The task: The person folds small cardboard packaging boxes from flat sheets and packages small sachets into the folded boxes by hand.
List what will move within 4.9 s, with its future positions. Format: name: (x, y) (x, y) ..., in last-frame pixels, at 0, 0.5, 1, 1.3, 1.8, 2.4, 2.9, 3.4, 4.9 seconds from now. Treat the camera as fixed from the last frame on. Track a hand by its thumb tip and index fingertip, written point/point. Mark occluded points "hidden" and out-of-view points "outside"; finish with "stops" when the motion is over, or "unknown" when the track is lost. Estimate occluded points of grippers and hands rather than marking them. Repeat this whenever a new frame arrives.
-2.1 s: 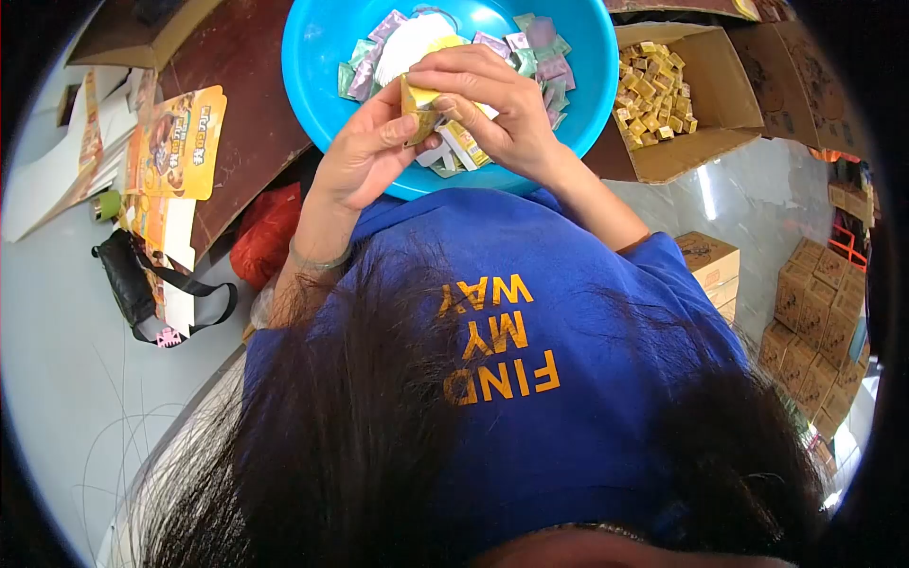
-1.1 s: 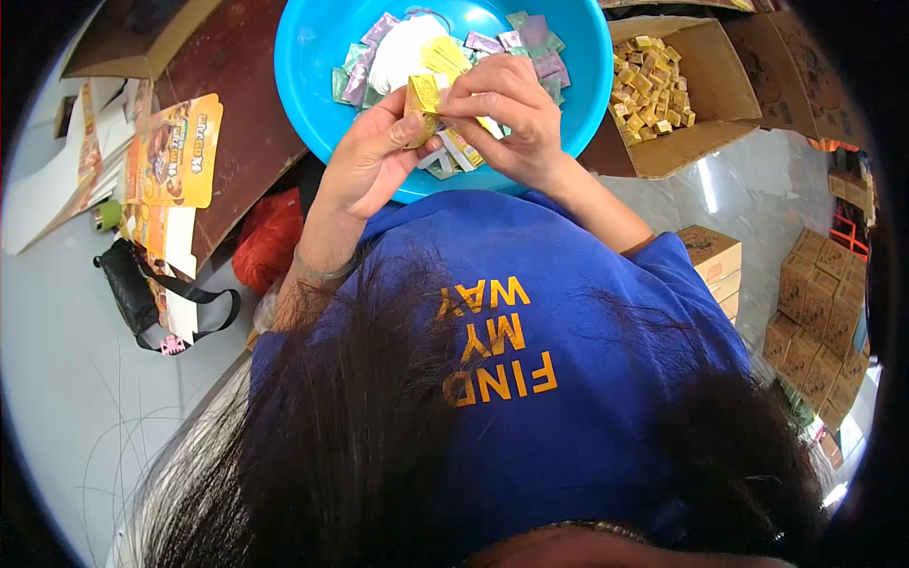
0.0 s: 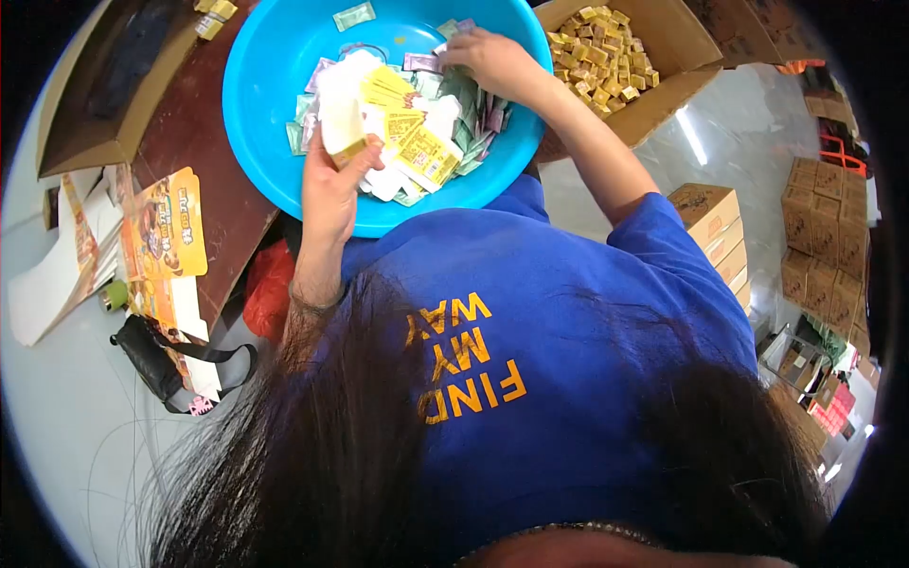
small yellow cardboard box: (345, 131) (361, 127) (374, 123) (369, 133) (368, 138) (351, 140) outside hidden hidden
left hand: (369, 146)/(342, 108) (385, 146)/(354, 105) (382, 146)/(368, 105) (386, 147)/(374, 106) (374, 138)/(371, 108) (342, 150)/(348, 102) (386, 194)/(384, 112) (458, 549)/(542, 526) outside
right hand: (463, 60)/(451, 49) (459, 88)/(455, 84) (442, 81)/(431, 74) (375, 108)/(372, 110) (376, 132)/(354, 122) (367, 148)/(336, 134) outside (495, 43)/(501, 8) (479, 53)/(477, 16)

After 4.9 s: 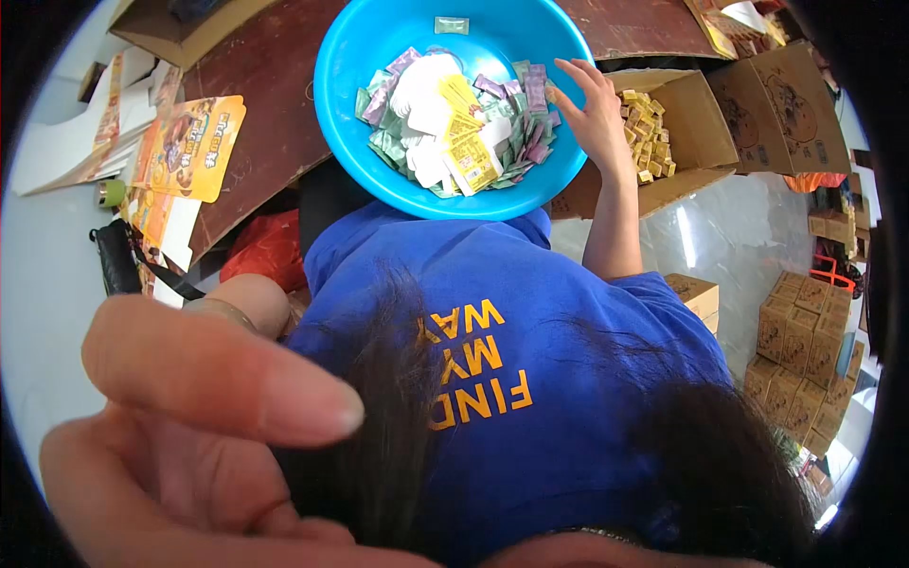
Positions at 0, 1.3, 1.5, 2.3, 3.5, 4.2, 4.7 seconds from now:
small yellow cardboard box: hidden hidden hidden hidden (448, 155) (407, 102) (424, 115)
left hand: outside (355, 542)/(466, 547) (388, 511)/(505, 497) (275, 472)/(312, 485) (393, 119)/(387, 102) (438, 111)/(438, 86) (449, 148)/(435, 92)
right hand: (550, 89)/(558, 61) (552, 93)/(557, 68) (547, 91)/(551, 65) (546, 83)/(552, 57) (464, 149)/(458, 129) (459, 89)/(456, 84) (463, 90)/(456, 83)

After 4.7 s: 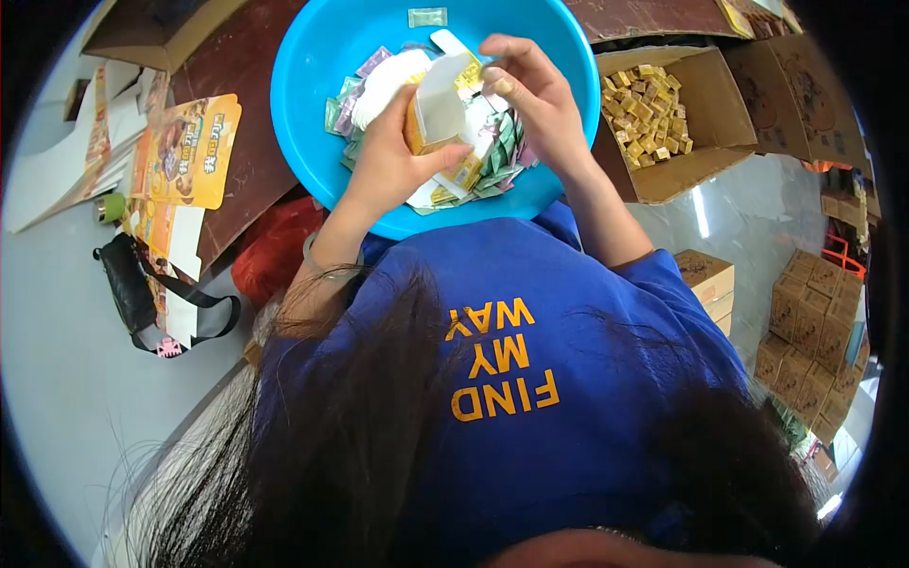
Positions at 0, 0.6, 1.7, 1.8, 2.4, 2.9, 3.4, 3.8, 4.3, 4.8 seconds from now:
purple sachet: hidden hidden hidden hidden (520, 62) (456, 115) hidden hidden hidden hidden
left hand: (467, 158)/(448, 92) (463, 114)/(461, 82) (443, 139)/(448, 103) (441, 121)/(426, 80) (456, 131)/(440, 82) (457, 143)/(444, 87) (442, 119)/(445, 95) (431, 116)/(440, 96) (406, 102)/(435, 84) (409, 111)/(427, 94)
right hand: (481, 95)/(473, 87) (470, 111)/(449, 88) (452, 150)/(447, 99) (460, 134)/(463, 83) (526, 81)/(527, 74) (460, 88)/(456, 81) (466, 107)/(456, 75) (452, 131)/(435, 98) (442, 120)/(428, 98) (442, 110)/(432, 91)

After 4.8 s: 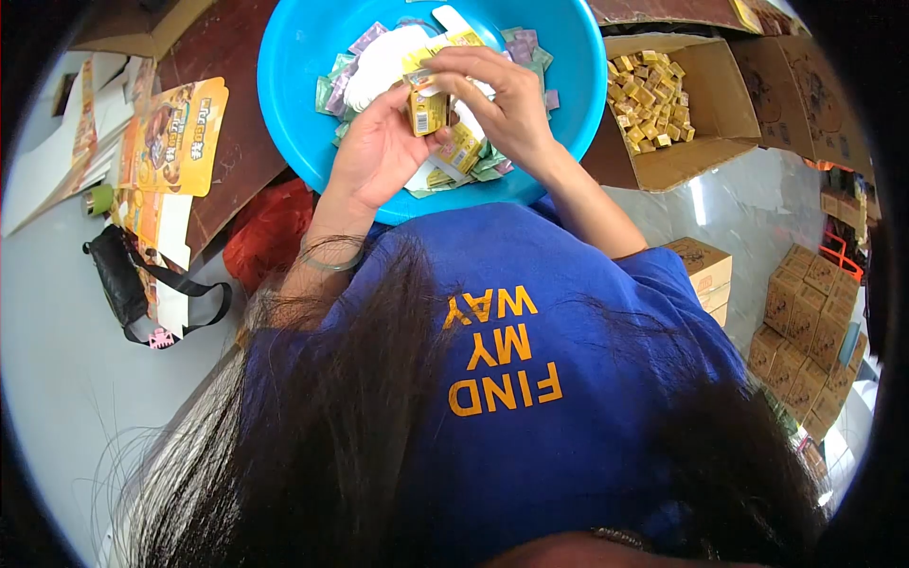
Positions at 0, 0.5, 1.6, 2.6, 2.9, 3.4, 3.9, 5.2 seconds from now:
small yellow cardboard box: hidden hidden hidden (425, 105) (433, 114) (438, 123) (455, 104) (431, 67)
left hand: (401, 91)/(421, 72) (404, 93)/(427, 67) (415, 105)/(437, 74) (437, 110)/(448, 82) (452, 143)/(458, 95) (457, 165)/(467, 95) (481, 127)/(463, 62) (455, 105)/(425, 54)
right hand: (437, 89)/(427, 69) (437, 100)/(423, 84) (444, 134)/(427, 85) (452, 128)/(443, 132) (478, 90)/(472, 70) (482, 107)/(471, 106) (482, 86)/(470, 67) (445, 121)/(445, 61)

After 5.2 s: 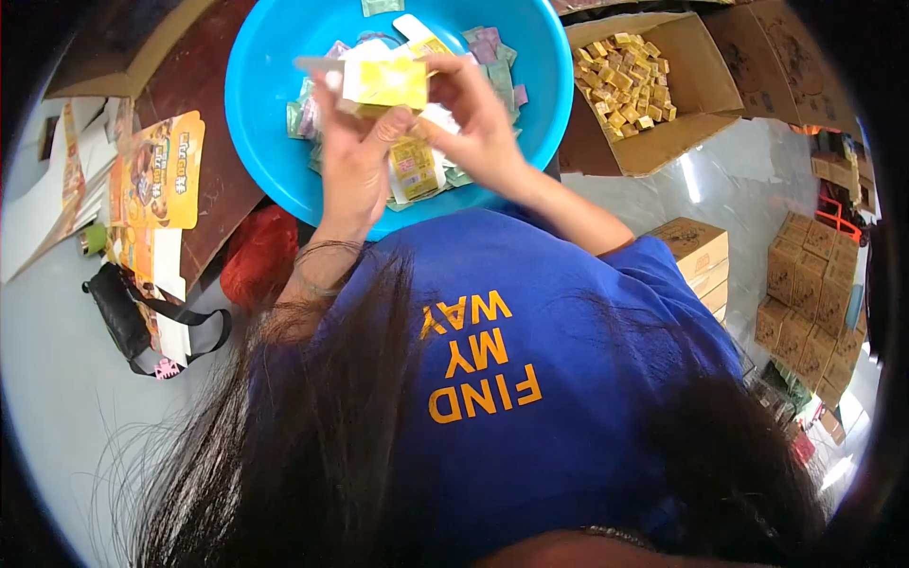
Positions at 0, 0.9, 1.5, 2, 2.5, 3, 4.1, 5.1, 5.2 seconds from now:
small yellow cardboard box: (384, 82) (400, 103) (407, 119) (388, 132) (379, 124) (372, 121) (380, 118) (392, 124) (391, 119)
left hand: (411, 118)/(379, 70) (406, 140)/(389, 89) (414, 133)/(409, 92) (390, 119)/(394, 96) (366, 111)/(382, 89) (356, 117)/(369, 80) (364, 114)/(380, 87) (371, 125)/(388, 90) (372, 123)/(388, 86)
right hand: (404, 134)/(396, 75) (472, 84)/(463, 78) (425, 110)/(411, 91) (401, 143)/(375, 115) (391, 142)/(357, 119) (391, 135)/(365, 114) (406, 130)/(390, 113) (410, 140)/(391, 118) (418, 127)/(410, 90)

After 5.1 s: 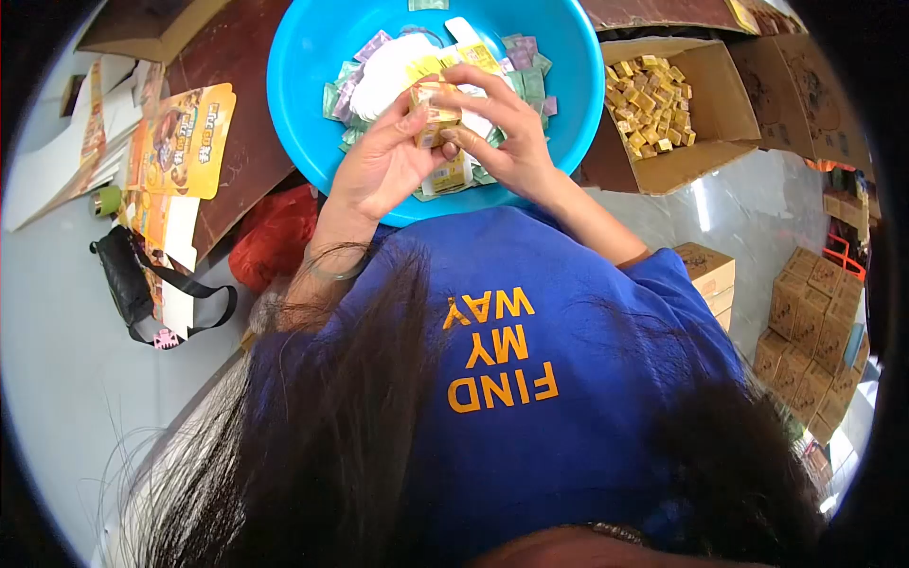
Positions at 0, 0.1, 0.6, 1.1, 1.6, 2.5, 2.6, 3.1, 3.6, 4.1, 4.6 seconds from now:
small yellow cardboard box: (435, 112) (435, 107) (416, 103) (431, 105) hidden hidden hidden hidden hidden hidden hidden
small yellow cardboard box: hidden hidden hidden hidden (443, 156) (435, 117) (431, 121) (444, 117) (447, 112) (437, 106) (429, 95)
left hand: (414, 110)/(432, 80) (416, 108)/(433, 76) (433, 116)/(416, 65) (423, 114)/(430, 70) (384, 90)/(374, 52) (459, 146)/(462, 94) (466, 143)/(453, 79) (464, 127)/(444, 82) (445, 119)/(454, 90) (431, 120)/(450, 89) (448, 110)/(406, 47)
right hand: (450, 130)/(436, 105) (460, 117)/(457, 81) (454, 127)/(448, 104) (451, 129)/(440, 93) (496, 125)/(489, 86) (483, 94)/(473, 69) (500, 80)/(493, 52) (471, 107)/(454, 94) (470, 120)/(450, 100) (467, 122)/(448, 103) (460, 130)/(452, 79)

